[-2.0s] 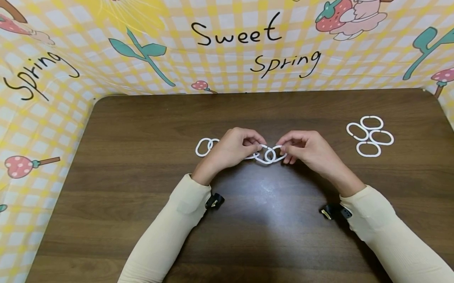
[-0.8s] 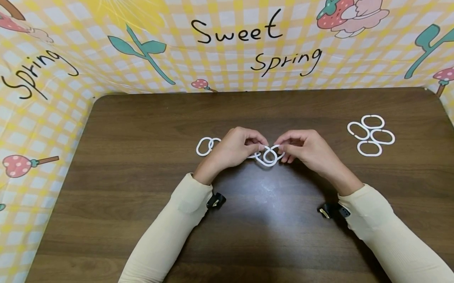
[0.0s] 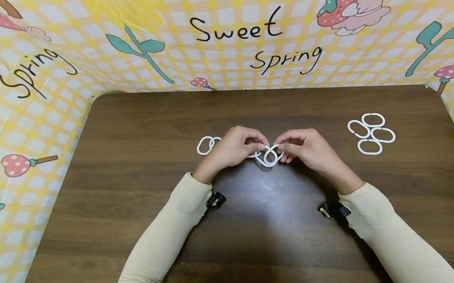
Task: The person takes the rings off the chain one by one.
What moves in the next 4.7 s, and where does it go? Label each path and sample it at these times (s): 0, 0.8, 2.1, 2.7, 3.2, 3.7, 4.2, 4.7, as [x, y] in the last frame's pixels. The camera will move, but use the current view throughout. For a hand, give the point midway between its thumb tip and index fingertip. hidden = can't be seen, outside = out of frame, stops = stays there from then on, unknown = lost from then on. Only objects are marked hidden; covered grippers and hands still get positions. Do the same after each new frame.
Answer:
white oval plastic ring: [275, 153] [274, 155] [276, 154] [289, 151] [324, 145] [365, 145] [393, 151] [398, 153]
right hand: [268, 147] [267, 149] [270, 149] [284, 144] [320, 138] [364, 137] [392, 143] [398, 145]

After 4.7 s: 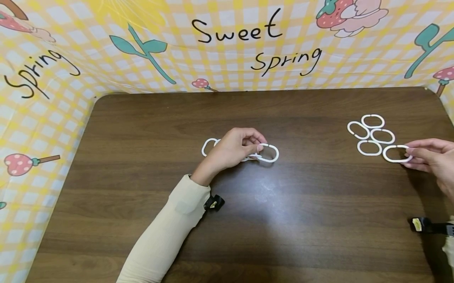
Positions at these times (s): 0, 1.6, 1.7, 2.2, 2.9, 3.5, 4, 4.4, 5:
right hand: [398, 146] [396, 146] [396, 146] [376, 137] [298, 144] [282, 144] [271, 146] [266, 146] [266, 147]

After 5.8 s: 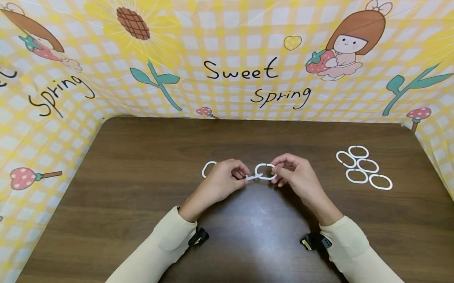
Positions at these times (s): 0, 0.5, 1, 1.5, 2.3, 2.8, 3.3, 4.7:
white plastic ring chain: [213, 168] [214, 169] [213, 168] [245, 178] stops
white oval plastic ring: [266, 171] [265, 171] [267, 172] [268, 174] [267, 176] [266, 180] [264, 184] [263, 189]
right hand: [263, 168] [263, 167] [264, 167] [265, 168] [263, 171] [261, 174] [260, 176] [259, 181]

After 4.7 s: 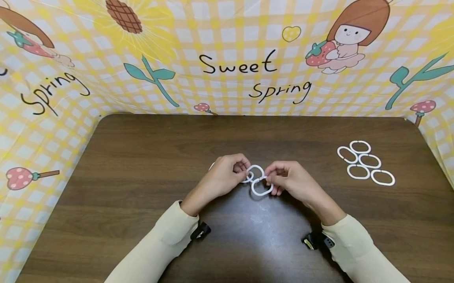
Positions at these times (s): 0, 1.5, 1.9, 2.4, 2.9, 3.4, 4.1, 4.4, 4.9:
white oval plastic ring: [262, 186] [261, 190] [269, 186] [302, 170] [328, 162] [332, 161] [336, 163] stops
right hand: [258, 178] [258, 182] [266, 180] [298, 165] [324, 158] [328, 156] [333, 158] stops

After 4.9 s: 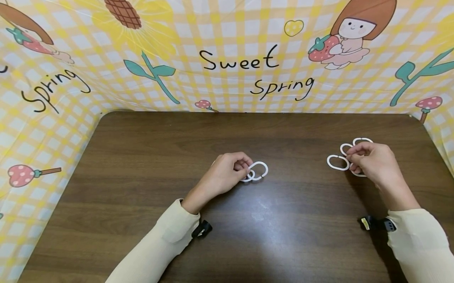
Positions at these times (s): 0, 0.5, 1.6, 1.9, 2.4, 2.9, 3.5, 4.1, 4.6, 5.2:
right hand: [337, 156] [318, 151] [264, 163] [258, 167] [257, 168] [256, 167] [258, 164] [259, 162] stops

